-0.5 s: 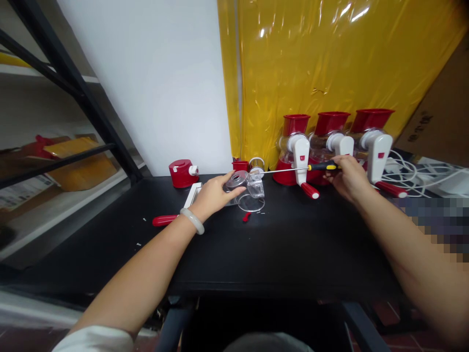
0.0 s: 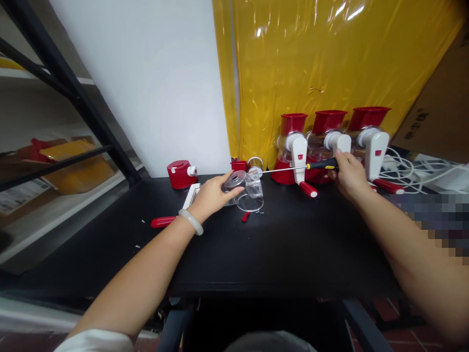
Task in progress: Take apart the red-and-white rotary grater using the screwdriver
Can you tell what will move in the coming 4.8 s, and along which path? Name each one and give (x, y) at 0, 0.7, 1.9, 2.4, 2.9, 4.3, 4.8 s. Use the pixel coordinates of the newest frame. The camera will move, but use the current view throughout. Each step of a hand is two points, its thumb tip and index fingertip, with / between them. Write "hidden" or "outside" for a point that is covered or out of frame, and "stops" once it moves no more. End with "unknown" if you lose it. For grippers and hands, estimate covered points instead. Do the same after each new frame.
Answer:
clear plastic grater housing: (245, 191) (246, 191) (246, 191) (246, 191) (246, 189) (251, 195) (251, 199)
left hand: (241, 188)/(234, 172) (242, 189)/(234, 172) (241, 189)/(234, 172) (242, 188)/(235, 173) (240, 184)/(232, 173) (250, 189)/(237, 178) (252, 195)/(240, 179)

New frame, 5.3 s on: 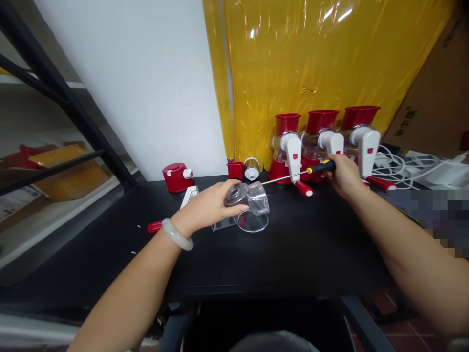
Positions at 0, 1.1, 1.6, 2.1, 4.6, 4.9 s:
left hand: (248, 208)/(242, 185) (242, 200)/(239, 176) stops

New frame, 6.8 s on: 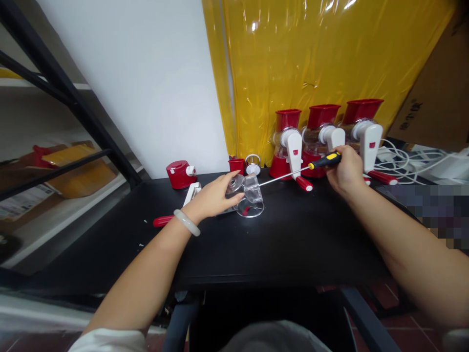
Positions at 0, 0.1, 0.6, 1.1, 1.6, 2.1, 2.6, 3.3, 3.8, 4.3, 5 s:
right hand: (336, 150)/(338, 151) (337, 150)/(339, 152) (339, 147)/(338, 151) (335, 148)/(332, 152) (328, 149)/(331, 152) (325, 145)/(330, 153) (335, 137)/(328, 153) (327, 148)/(330, 151) (326, 145)/(327, 153) (329, 143)/(328, 153) (329, 149)/(332, 152)

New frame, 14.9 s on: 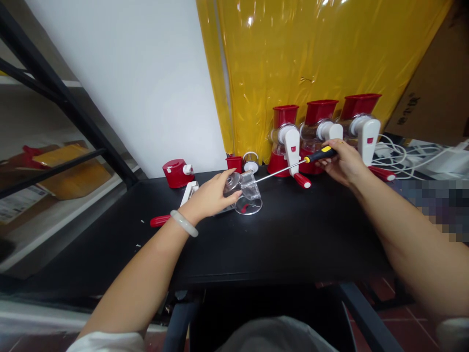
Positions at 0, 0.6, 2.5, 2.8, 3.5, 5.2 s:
right hand: (325, 143)/(326, 146) (331, 136)/(326, 148) (329, 148)/(330, 147) (326, 137)/(323, 150) (328, 146)/(322, 157) (329, 146)/(326, 159)

